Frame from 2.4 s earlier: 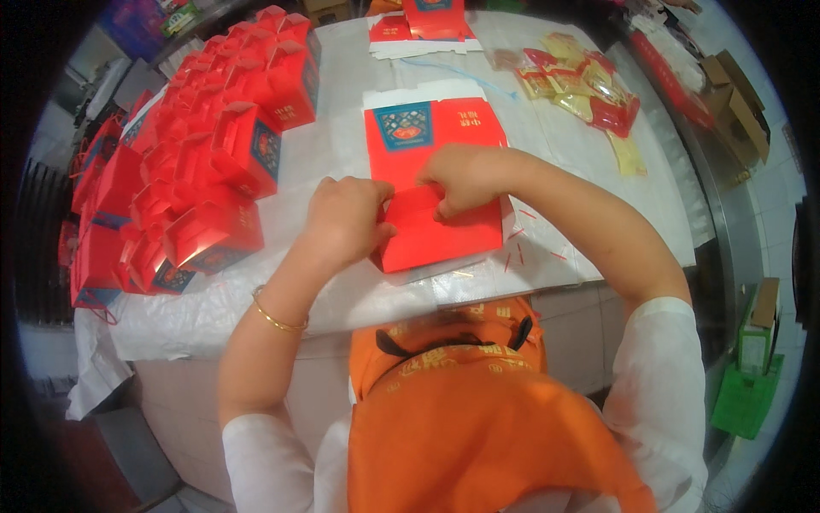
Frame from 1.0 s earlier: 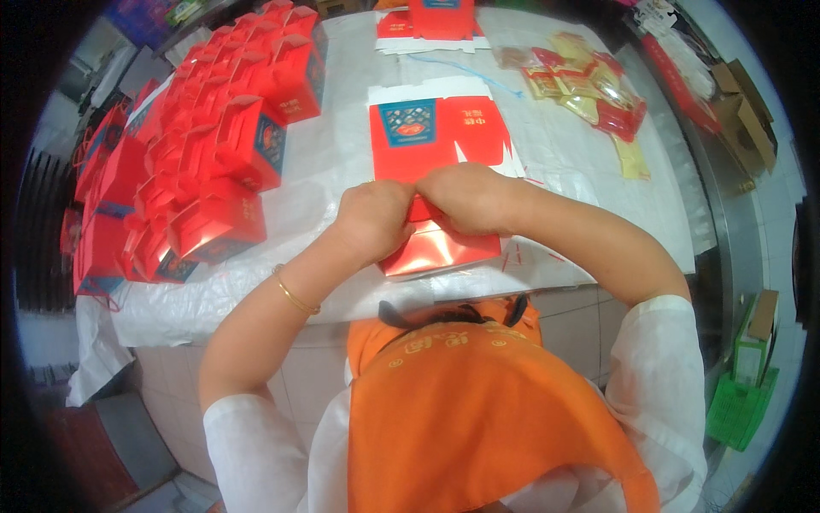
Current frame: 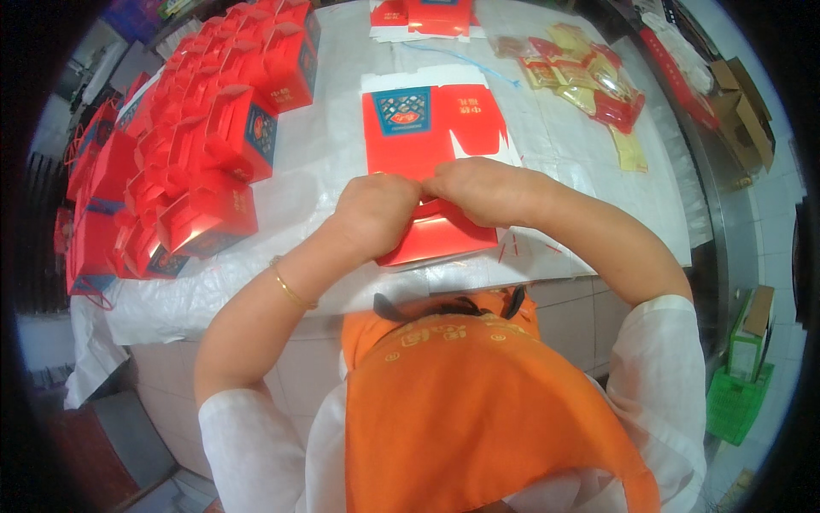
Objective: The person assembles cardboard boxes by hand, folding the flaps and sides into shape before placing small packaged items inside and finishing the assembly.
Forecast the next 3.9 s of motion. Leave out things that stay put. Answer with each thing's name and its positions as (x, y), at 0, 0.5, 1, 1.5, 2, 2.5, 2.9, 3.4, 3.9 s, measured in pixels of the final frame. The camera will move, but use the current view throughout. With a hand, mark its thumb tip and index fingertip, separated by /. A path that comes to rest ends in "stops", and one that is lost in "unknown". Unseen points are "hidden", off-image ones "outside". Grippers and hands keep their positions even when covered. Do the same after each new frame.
left hand: (394, 210)/(406, 205) (395, 219)/(393, 211) (438, 214)/(422, 202) (438, 213)/(422, 203) (435, 210)/(418, 209) (448, 201)/(430, 210) (435, 235)/(447, 217) (433, 215)/(446, 218) (430, 200)/(429, 205)
right hand: (462, 200)/(427, 196) (485, 194)/(451, 184) (482, 205)/(457, 192) (468, 206)/(457, 191) (480, 202)/(478, 184) (493, 198)/(488, 182) (481, 204)/(473, 199) (481, 210)/(478, 205) (478, 205)/(482, 207)

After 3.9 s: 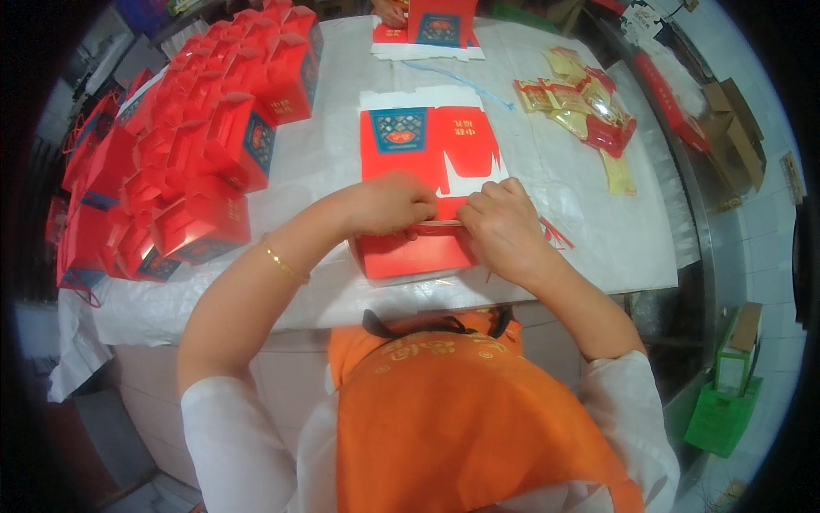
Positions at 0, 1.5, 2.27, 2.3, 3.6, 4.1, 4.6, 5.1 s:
left hand: (423, 220)/(422, 225) (439, 222)/(434, 210) (322, 202)/(328, 198) (313, 228)/(318, 221) (351, 235)/(344, 230) (342, 249)/(349, 230) (360, 236)/(360, 228) (358, 229)/(360, 223)
right hand: (469, 226)/(473, 228) (475, 232)/(470, 229) (406, 241)/(398, 236) (397, 243)/(390, 238) (371, 248)/(373, 246) (380, 241)/(375, 248) (412, 238)/(411, 232) (421, 236)/(424, 235)

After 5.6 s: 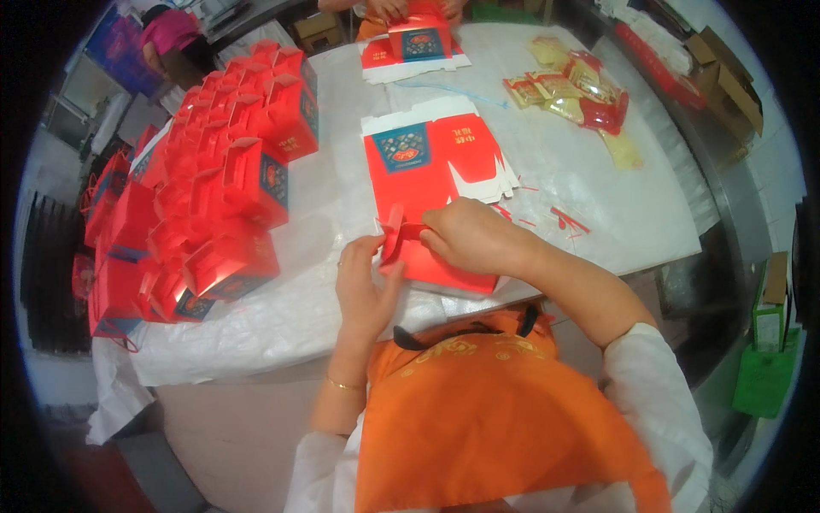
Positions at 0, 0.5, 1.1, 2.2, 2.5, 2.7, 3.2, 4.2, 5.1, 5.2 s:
red cardboard gift box: (439, 253) (395, 259) (409, 281) (411, 273) (411, 273) (416, 274) (424, 271) (392, 240) (294, 174) (294, 174)
left hand: (381, 259)/(380, 244) (399, 199)/(408, 167) (355, 291)/(346, 284) (350, 272)/(343, 267) (353, 275)/(350, 260) (353, 284)/(354, 262) (365, 272)/(365, 267) (331, 286)/(321, 277) (331, 313)/(313, 302) (330, 313)/(314, 302)
right hand: (426, 237)/(442, 236) (442, 250)/(398, 237) (390, 279)/(394, 269) (369, 281)/(371, 280) (371, 277)/(375, 275) (376, 273)/(380, 271) (408, 266)/(411, 263) (379, 236)/(392, 227) (296, 132)/(268, 124) (323, 158)/(322, 117)

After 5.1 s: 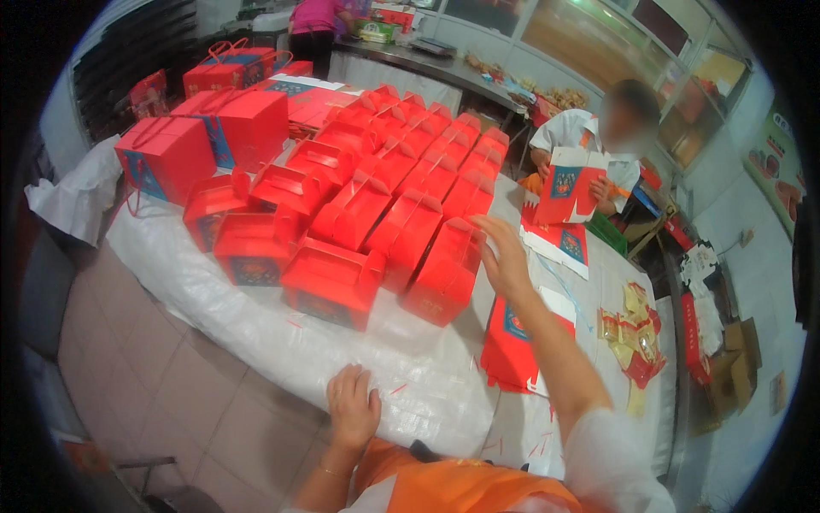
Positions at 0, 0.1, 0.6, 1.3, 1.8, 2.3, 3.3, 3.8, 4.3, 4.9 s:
red cardboard gift box: (525, 341) (525, 341) (525, 341) (525, 341) (525, 341) (525, 341) (527, 336) (525, 332) (563, 331) (527, 412)
left hand: (372, 394)/(367, 375) (372, 393)/(368, 375) (367, 395)/(367, 377) (338, 374)/(327, 342) (446, 436)/(462, 402) (549, 447)/(567, 433) (480, 337)/(476, 319) (489, 322)/(485, 304) (537, 311)/(529, 287) (540, 363)/(518, 359)
right hand: (484, 246)/(475, 219) (480, 281)/(503, 251) (435, 320)/(454, 293) (374, 425)/(365, 387) (460, 438)/(463, 409) (590, 427)/(596, 420) (533, 380)/(554, 344) (524, 377)/(536, 333) (552, 360)/(575, 325) (544, 429)/(526, 401)

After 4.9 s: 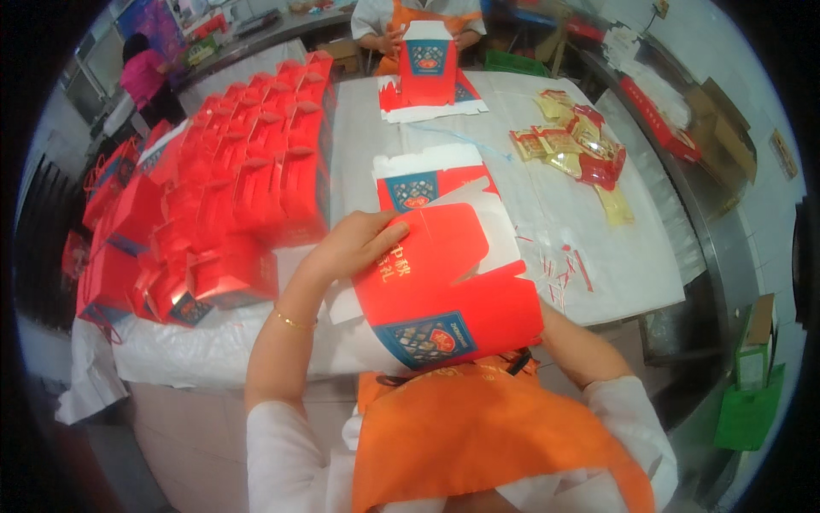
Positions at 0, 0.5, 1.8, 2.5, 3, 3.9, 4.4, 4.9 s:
red cardboard gift box: (442, 282) (470, 316) (406, 282) (401, 294) (422, 310) (458, 270) (444, 279) (439, 290)
left hand: (406, 229)/(397, 236) (452, 274)/(440, 272) (391, 370)/(359, 304) (414, 375)/(381, 303) (425, 357)/(351, 282) (401, 301)/(392, 290) (383, 288)/(368, 287) (388, 298)/(375, 292)
right hand: (475, 291)/(454, 269) (518, 273)/(492, 230) (467, 302)/(458, 280) (408, 220)/(387, 192) (445, 285)/(425, 270) (527, 211)/(483, 177) (476, 257)/(448, 244) (462, 251)/(433, 218)

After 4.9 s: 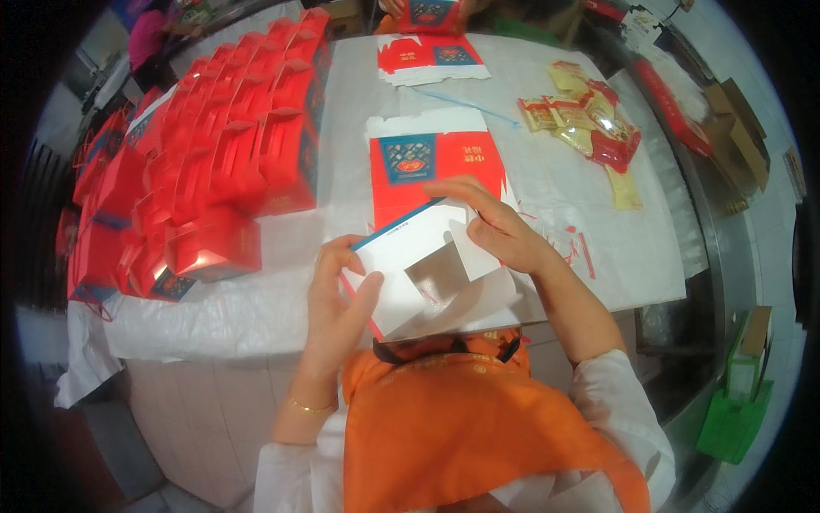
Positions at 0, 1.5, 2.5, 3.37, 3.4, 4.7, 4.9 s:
red cardboard gift box: (432, 272) (426, 303) (415, 302) (409, 293) stops
left hand: (374, 280)/(360, 272) (390, 364)/(389, 327) (387, 332)/(385, 311) (369, 308)/(381, 302) (368, 306)/(380, 300) (386, 340)/(315, 270) (410, 378)/(336, 259)
right hand: (460, 233)/(428, 192) (480, 335)/(483, 302) (469, 320)/(482, 315) (452, 346)/(450, 300) (451, 346)/(449, 300) (465, 343)/(428, 261) (455, 341)/(401, 267)

